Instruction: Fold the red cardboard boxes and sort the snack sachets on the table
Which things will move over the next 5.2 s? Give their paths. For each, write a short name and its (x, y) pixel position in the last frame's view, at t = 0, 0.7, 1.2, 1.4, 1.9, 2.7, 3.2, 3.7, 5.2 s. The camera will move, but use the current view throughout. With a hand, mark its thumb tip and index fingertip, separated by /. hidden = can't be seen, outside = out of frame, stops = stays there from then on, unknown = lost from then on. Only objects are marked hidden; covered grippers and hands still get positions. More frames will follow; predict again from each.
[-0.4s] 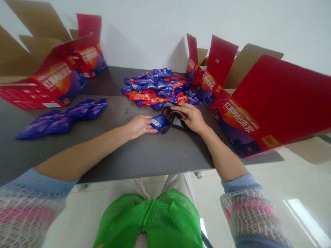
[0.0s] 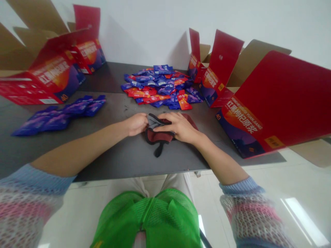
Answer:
brown and grey cleaning cloth: (163, 132) (185, 115) (164, 127) (169, 123) (183, 109) (187, 114) (162, 127) (184, 115) (187, 122)
blue snack sachet: (161, 121) (164, 122) (159, 125) (157, 126) (164, 122) stops
left hand: (154, 126)/(159, 121) (155, 122)/(160, 120) (154, 125)/(161, 120) (156, 122)/(161, 121) (159, 121)/(162, 120) (155, 123)/(160, 120) (155, 127)/(161, 122) (154, 124)/(161, 122) (155, 123)/(160, 121)
right hand: (165, 131)/(154, 130) (189, 115)/(181, 112) (164, 126)/(157, 125) (170, 122)/(165, 125) (182, 109)/(178, 108) (187, 111)/(181, 113) (167, 124)/(156, 121) (186, 112)/(179, 112) (187, 115)/(180, 116)

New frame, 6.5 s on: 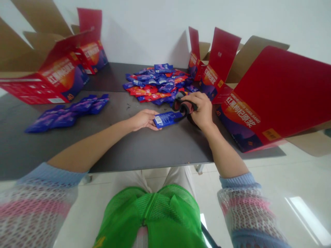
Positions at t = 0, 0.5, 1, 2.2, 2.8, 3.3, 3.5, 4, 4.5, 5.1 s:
brown and grey cleaning cloth: (186, 107) (165, 120) (187, 105) (177, 120) (183, 116) stops
blue snack sachet: (167, 120) (160, 126) (167, 121) (160, 123) (166, 120) (159, 116) (136, 100) (74, 109) hidden hidden
left hand: (157, 119)/(163, 117) (160, 117)/(164, 118) (161, 117)/(164, 117) (158, 119)/(163, 118) (162, 119)/(162, 117) (154, 118)/(152, 114) (127, 104)/(126, 97) (74, 102)/(68, 96) (77, 116)/(77, 109) (122, 95)/(124, 93)
right hand: (186, 102)/(180, 100) (167, 116)/(160, 113) (192, 105)/(185, 96) (177, 114)/(169, 112) (189, 115)/(178, 111) stops

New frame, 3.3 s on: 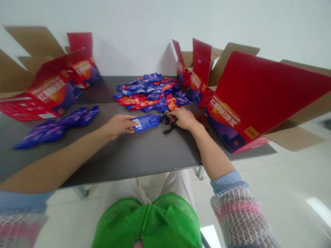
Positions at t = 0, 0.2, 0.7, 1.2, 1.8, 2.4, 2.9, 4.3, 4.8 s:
brown and grey cleaning cloth: (171, 121) (170, 119) (170, 120) (170, 120) (169, 120) (170, 120) (168, 120) (163, 124) (163, 116)
blue snack sachet: (145, 123) (121, 110) (59, 123) hidden hidden hidden hidden hidden hidden
red snack sachet: hidden hidden hidden hidden hidden (123, 104) (152, 117) (154, 117) (149, 126)
left hand: (139, 125)/(139, 122) (110, 114)/(111, 108) (58, 117)/(54, 111) (63, 129)/(64, 122) (109, 105)/(112, 104) (120, 107)/(120, 104) (143, 121)/(146, 120) (145, 146)/(151, 142) (146, 146)/(151, 139)
right hand: (176, 120)/(166, 115) (175, 119)/(166, 114) (175, 119)/(167, 114) (176, 120)/(166, 114) (176, 120)/(166, 115) (176, 121)/(166, 114) (166, 130)/(164, 110) (150, 129)/(142, 126) (162, 113)/(158, 112)

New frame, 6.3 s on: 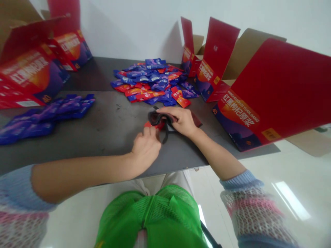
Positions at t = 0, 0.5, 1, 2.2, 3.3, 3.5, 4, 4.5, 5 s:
brown and grey cleaning cloth: (167, 119) (174, 120) (166, 120) (170, 121) (168, 122) (175, 118) (169, 121) (180, 114) (165, 121)
red snack sachet: (154, 126) (154, 123) (152, 125) (158, 115) (153, 117) (153, 124) (158, 113) (156, 122) (156, 115)
left hand: (153, 138)/(155, 132) (151, 139)/(154, 133) (151, 142)/(155, 134) (154, 143)/(154, 143) (152, 140)/(153, 140) (152, 141)/(155, 135) (152, 143)/(154, 142) (153, 140)/(156, 135) (156, 145)/(154, 148)
right hand: (165, 115)/(157, 112) (168, 117)/(161, 117) (165, 116)/(155, 115) (159, 129)/(150, 130) (159, 126)/(150, 127) (167, 118)/(157, 117) (158, 125)/(150, 127) (170, 109)/(163, 108) (154, 130)/(144, 128)

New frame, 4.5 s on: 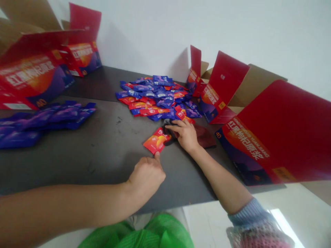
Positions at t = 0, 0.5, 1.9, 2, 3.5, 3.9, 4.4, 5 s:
brown and grey cleaning cloth: (184, 134) (169, 144) (179, 133) (182, 132) (177, 134) (170, 145) (179, 133) (171, 141)
red snack sachet: (157, 141) (158, 133) (156, 142) (157, 142) hidden (155, 133) (153, 138) (154, 151)
left hand: (153, 163)/(156, 157) (155, 169)/(152, 171) (152, 162)/(153, 158) (152, 163)/(153, 157) (150, 133)/(150, 127) (149, 137)/(155, 133) (147, 141)/(154, 135) (154, 146)/(160, 139)
right hand: (173, 129)/(166, 126) (156, 152)/(145, 149) (174, 134)/(164, 130) (177, 131)/(167, 126) (184, 132)/(172, 122) (162, 150)/(144, 145) (179, 131)/(171, 124) (164, 143)/(153, 139)

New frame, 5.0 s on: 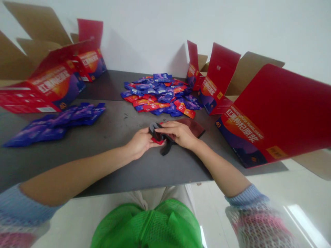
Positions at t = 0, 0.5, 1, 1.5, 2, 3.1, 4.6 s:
brown and grey cleaning cloth: (172, 131) (180, 115) (177, 134) (174, 132) (183, 123) (180, 124) (177, 139)
red snack sachet: (158, 140) (162, 131) (159, 135) (162, 141) (164, 136) (165, 136) (160, 131)
left hand: (157, 135)/(162, 130) (157, 135)/(164, 128) (157, 136)/(163, 128) (162, 135)/(166, 130) (158, 135)/(162, 129) (159, 135)/(164, 129) (154, 132)/(150, 122)
right hand: (165, 133)/(156, 129) (185, 115)/(179, 107) (174, 132)/(167, 133) (174, 130)/(164, 128) (184, 120)/(177, 120) (184, 120)/(175, 121) (170, 141)/(162, 142)

